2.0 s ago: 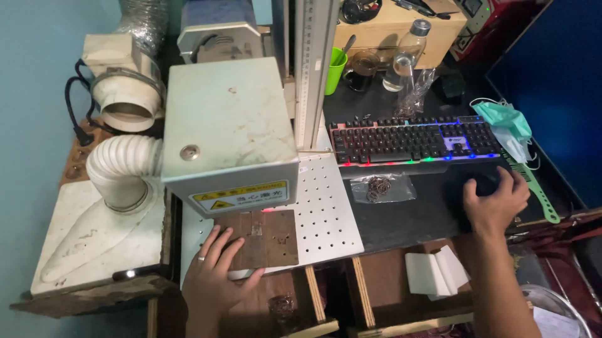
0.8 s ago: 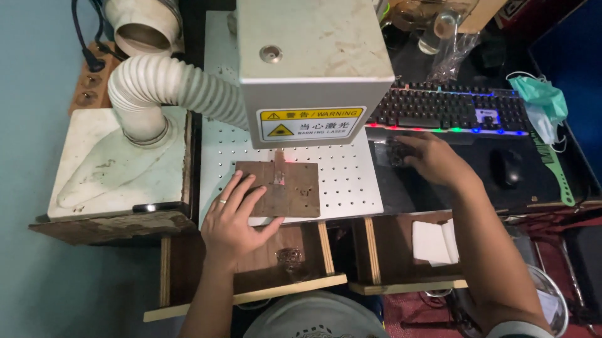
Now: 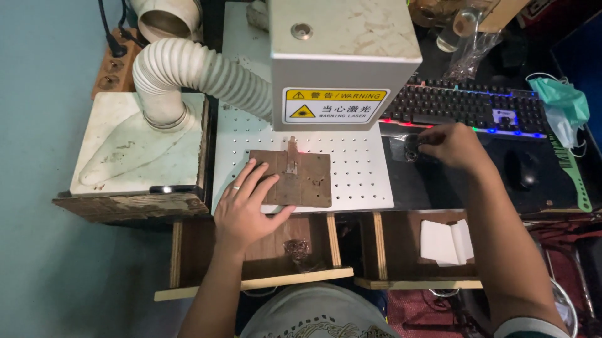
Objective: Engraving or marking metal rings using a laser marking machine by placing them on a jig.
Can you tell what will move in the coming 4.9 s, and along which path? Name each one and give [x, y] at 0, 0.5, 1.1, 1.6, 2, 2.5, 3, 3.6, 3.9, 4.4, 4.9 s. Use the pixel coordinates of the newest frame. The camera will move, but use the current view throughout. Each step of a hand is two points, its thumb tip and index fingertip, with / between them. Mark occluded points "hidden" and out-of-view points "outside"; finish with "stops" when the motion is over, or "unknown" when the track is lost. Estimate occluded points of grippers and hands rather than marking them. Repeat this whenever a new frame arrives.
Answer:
wooden jig board: [290, 177] [290, 177] [289, 171] [292, 158] stops
bunch of metal rings: [417, 146] [424, 141] [423, 145] [295, 190] [301, 190] stops
small white paper tag: hidden hidden hidden hidden hidden hidden hidden [355, 203] [363, 208] [358, 211] [364, 125]
left hand: [292, 206]/[278, 179] [294, 204]/[277, 179] [295, 198]/[276, 171] [285, 184]/[277, 161] [296, 198]/[288, 178] [298, 202]/[289, 184] [293, 202]/[285, 185] [355, 209]/[348, 180] [352, 207]/[332, 176] [358, 198]/[337, 158] [287, 171]/[276, 160]
right hand: [420, 150]/[421, 136] [425, 148]/[426, 134] [421, 151]/[423, 137] [301, 200]/[293, 186] [308, 200]/[306, 182] [328, 192]/[324, 188] [342, 116]/[342, 117] [356, 210]/[355, 197] [374, 214]/[378, 196] [362, 218]/[372, 198] [370, 125]/[367, 120]

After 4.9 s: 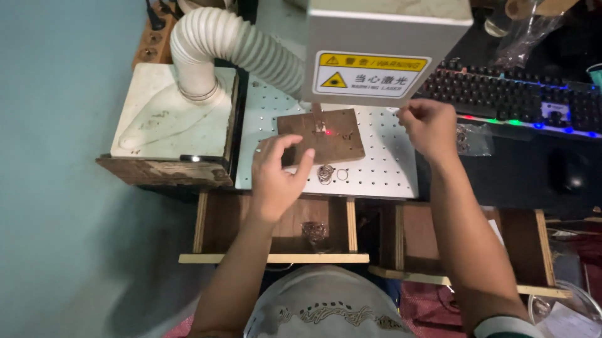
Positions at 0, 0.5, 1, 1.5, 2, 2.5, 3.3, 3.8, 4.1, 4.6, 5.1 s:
small white paper tag: [395, 111] [379, 110] [379, 110] [379, 110] hidden hidden hidden hidden hidden hidden hidden
metal ring: [342, 174] [341, 174] [364, 165] [328, 137] [328, 134] stops
left hand: [312, 151]/[302, 138] [300, 165]/[300, 151] [301, 166]/[300, 150] [300, 162]/[301, 148] [303, 162]/[303, 149] [319, 137]/[321, 131] [317, 134]/[320, 131] [322, 136]/[324, 132] stops
right hand: [401, 111]/[399, 106] [343, 184]/[345, 171] [364, 157]/[369, 153] [335, 142]/[333, 138] [336, 137]/[333, 135] [335, 139]/[328, 135] [337, 137]/[335, 132] stops

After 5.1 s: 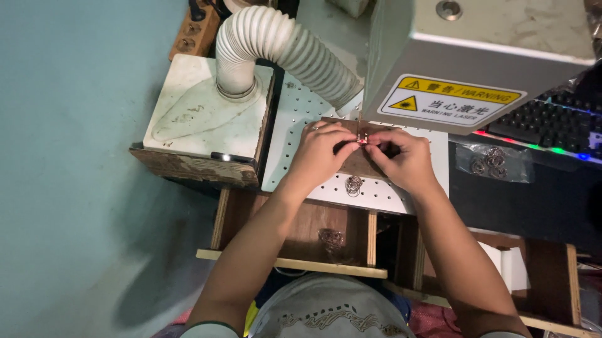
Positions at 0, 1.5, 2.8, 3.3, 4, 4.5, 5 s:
metal ring: [362, 141] [362, 141] [362, 141] [366, 136] [372, 134] stops
left hand: [356, 146]/[356, 141] [334, 168]/[320, 130] [333, 171]/[317, 129] [331, 170]/[316, 127] [356, 184]/[353, 184] [353, 181]/[353, 180] [350, 173]/[352, 170]
right hand: [371, 148]/[370, 140] [393, 182]/[400, 143] [400, 173]/[412, 140] [364, 140]/[365, 136] [386, 130]/[385, 124] [387, 128]/[385, 124] [391, 135]/[391, 130]

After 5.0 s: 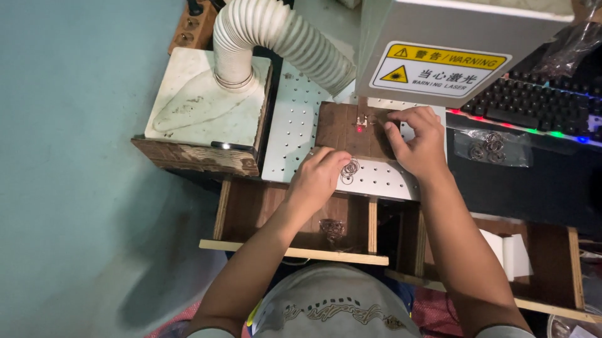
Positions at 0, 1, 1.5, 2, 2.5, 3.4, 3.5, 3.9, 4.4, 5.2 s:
metal ring: [348, 162] [363, 154] [367, 153] [361, 130] stops
left hand: [348, 161]/[351, 159] [362, 152]/[361, 136] [362, 157]/[359, 124] [354, 132]/[355, 125] [353, 129]/[355, 125] [333, 157]/[320, 115] stops
right hand: [388, 122]/[388, 118] [364, 160]/[366, 149] [367, 154]/[371, 139] [369, 132]/[370, 126] [372, 130]/[369, 126] [383, 170]/[400, 125] stops

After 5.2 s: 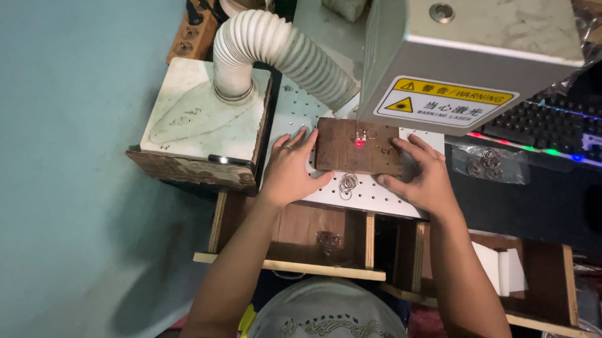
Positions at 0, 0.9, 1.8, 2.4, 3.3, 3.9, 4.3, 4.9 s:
metal ring: hidden [345, 195] [342, 199] [336, 173] [357, 146] stops
left hand: [333, 175]/[316, 130] [331, 172]/[314, 128] [341, 205]/[339, 208] [337, 175]/[322, 179] [349, 149]/[348, 143] [349, 147]/[350, 145] [352, 142]/[354, 137] [344, 153]/[331, 127]
right hand: [381, 182]/[396, 142] [365, 145]/[363, 139] [388, 133]/[388, 135] [366, 163]/[363, 159] [365, 151]/[361, 148] [370, 144]/[368, 140] [368, 142]/[365, 139] [383, 166]/[401, 129]

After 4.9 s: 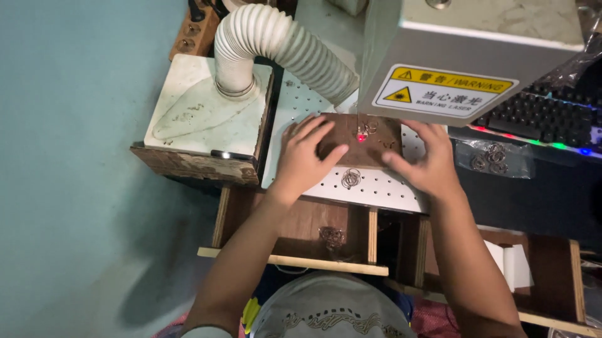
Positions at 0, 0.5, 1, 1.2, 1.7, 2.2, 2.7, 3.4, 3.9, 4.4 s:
metal ring: hidden hidden hidden hidden hidden hidden hidden hidden [350, 175] [359, 155]
left hand: [346, 148]/[333, 121] [340, 171]/[318, 127] [338, 167]/[319, 126] [338, 166]/[320, 125] [337, 166]/[320, 125] [339, 173]/[315, 124] [342, 172]/[315, 123] [353, 182]/[352, 180] [352, 180]/[352, 179] [353, 159]/[356, 151]
right hand: [386, 160]/[404, 123] [383, 174]/[391, 137] [382, 174]/[391, 137] [381, 174]/[391, 136] [380, 175]/[391, 137] [391, 177]/[401, 134] [410, 131]/[410, 104] [389, 110]/[386, 109] [386, 128]/[385, 128] [362, 157]/[364, 153]

